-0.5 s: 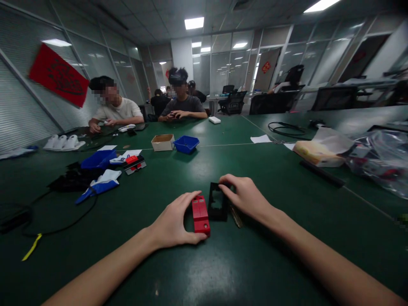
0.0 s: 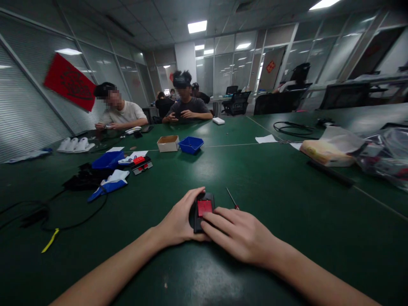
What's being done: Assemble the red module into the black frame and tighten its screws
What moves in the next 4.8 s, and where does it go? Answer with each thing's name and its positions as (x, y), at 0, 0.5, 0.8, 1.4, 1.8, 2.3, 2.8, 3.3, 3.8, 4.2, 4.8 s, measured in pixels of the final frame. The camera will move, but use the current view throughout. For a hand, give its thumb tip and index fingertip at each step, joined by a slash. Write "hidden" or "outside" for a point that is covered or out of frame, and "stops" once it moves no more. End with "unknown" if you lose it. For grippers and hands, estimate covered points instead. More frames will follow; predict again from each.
red module: (205, 208) (204, 208) (206, 209) (205, 213) (212, 219) (198, 199) (186, 189) (201, 205) stops
black frame: (204, 212) (207, 216) (207, 218) (207, 223) (203, 209) (197, 187) (184, 179) (200, 191) stops
small black bracket with screws: hidden hidden hidden hidden hidden hidden (178, 223) (211, 229) (207, 222) (208, 221) (208, 217)
left hand: (211, 244)/(206, 189) (209, 234)/(206, 189) (210, 235)/(208, 193) (207, 241)/(211, 201) (205, 230)/(203, 200) (198, 208)/(190, 181) (188, 193)/(183, 174) (203, 220)/(201, 187) (203, 223)/(200, 187) (204, 224)/(203, 189) (203, 220)/(202, 190)
right hand: (215, 234)/(205, 225) (212, 233)/(206, 210) (209, 235)/(207, 197) (213, 236)/(207, 191) (217, 228)/(205, 204) (203, 232)/(190, 226) (189, 221)/(179, 218) (220, 221)/(213, 221) (216, 217)/(212, 217) (215, 215)/(211, 211) (216, 214)/(214, 210)

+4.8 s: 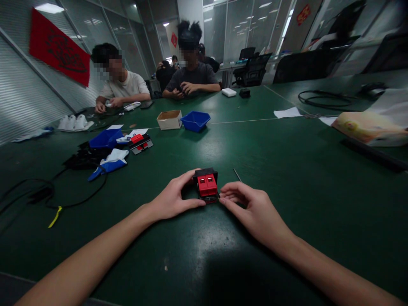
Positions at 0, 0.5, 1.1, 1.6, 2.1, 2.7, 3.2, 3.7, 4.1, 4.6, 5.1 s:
right hand: (221, 200)/(219, 195) (224, 200)/(216, 201) (223, 206)/(216, 202) (218, 213)/(201, 206) (222, 210)/(203, 206) (222, 209)/(205, 205) (224, 207)/(214, 201) (224, 202)/(218, 197) (224, 199)/(218, 198) (224, 198)/(220, 198) (223, 198)/(219, 201)

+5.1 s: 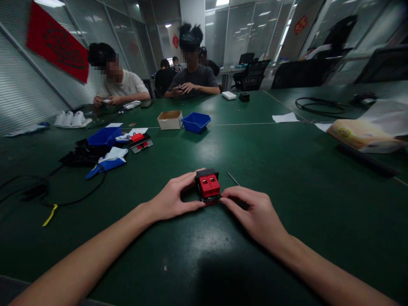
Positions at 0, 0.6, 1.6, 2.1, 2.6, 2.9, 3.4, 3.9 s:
red module: (210, 187) (209, 187) (201, 182) (196, 181) (197, 180) (197, 181) (198, 182) (201, 187)
black frame: (207, 173) (206, 175) (197, 169) (188, 170) (189, 169) (189, 169) (190, 170) (197, 175)
small black bracket with screws: (212, 198) (213, 199) (201, 194) (197, 186) (198, 186) (198, 185) (200, 188) (204, 199)
screwdriver: (235, 181) (235, 181) (247, 182) (235, 199) (234, 199) (228, 200) (233, 205) (233, 215)
left hand: (205, 207)/(210, 176) (207, 208)/(210, 177) (210, 194)/(202, 170) (204, 187)/(199, 176) (205, 186)/(199, 176) (205, 186)/(199, 176) (207, 188)/(200, 178) (209, 199)/(202, 172)
right hand: (224, 199)/(220, 201) (225, 200)/(220, 202) (251, 189)/(245, 184) (251, 213)/(239, 210) (250, 220)/(234, 211) (242, 219)/(229, 208) (245, 220)/(231, 216) (239, 239)/(227, 244)

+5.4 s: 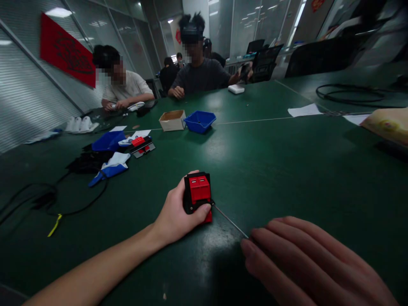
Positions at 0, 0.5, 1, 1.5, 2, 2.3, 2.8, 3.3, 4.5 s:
red module: (201, 195) (201, 195) (198, 195) (204, 195) (204, 197) (206, 198) (204, 198) (205, 200) (124, 182)
black frame: (191, 180) (191, 179) (189, 180) (193, 179) (193, 182) (193, 182) (193, 182) (193, 182) (119, 175)
screwdriver: (247, 237) (249, 236) (235, 259) (232, 256) (232, 256) (227, 258) (231, 260) (238, 254) (249, 215)
left hand: (209, 205)/(200, 176) (208, 204)/(200, 176) (209, 203)/(200, 175) (209, 201)/(202, 179) (209, 202)/(202, 186) (210, 203)/(202, 187) (211, 205)/(202, 190) (210, 207)/(202, 183) (127, 183)/(120, 167)
right hand: (263, 263)/(237, 254) (270, 256)/(246, 248) (239, 279)/(225, 275) (248, 295)/(217, 280) (240, 285)/(218, 264) (234, 291)/(216, 280) (236, 292)/(216, 280) (259, 283)/(229, 261) (256, 218)/(240, 205)

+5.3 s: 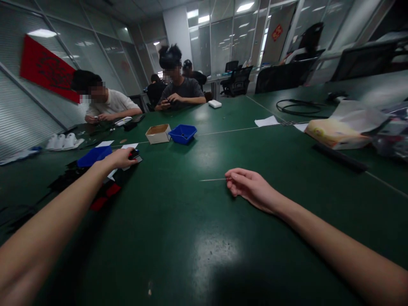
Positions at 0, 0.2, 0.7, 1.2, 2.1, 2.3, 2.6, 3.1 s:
screwdriver: (227, 178) (231, 168) (230, 184) (224, 186) stops
black frame: (134, 154) (131, 142) (220, 208) (224, 217) (229, 207) (234, 193) (236, 193) (230, 209)
red and white module: (133, 160) (134, 156) (131, 158) (135, 158) (199, 195) (202, 200) (197, 203) (193, 206)
left hand: (142, 159)/(135, 152) (139, 149)/(134, 141) (221, 190)/(224, 190) (148, 152)/(144, 147) (204, 205)/(197, 184) (205, 214)/(202, 189) (204, 216)/(206, 193) (210, 221)/(210, 198)
right hand: (228, 174)/(224, 178) (234, 166)/(228, 168) (225, 187)/(219, 179) (221, 194)/(217, 191) (231, 185)/(232, 190) (236, 175)/(236, 180) (235, 173)/(235, 174) (231, 187)/(228, 190)

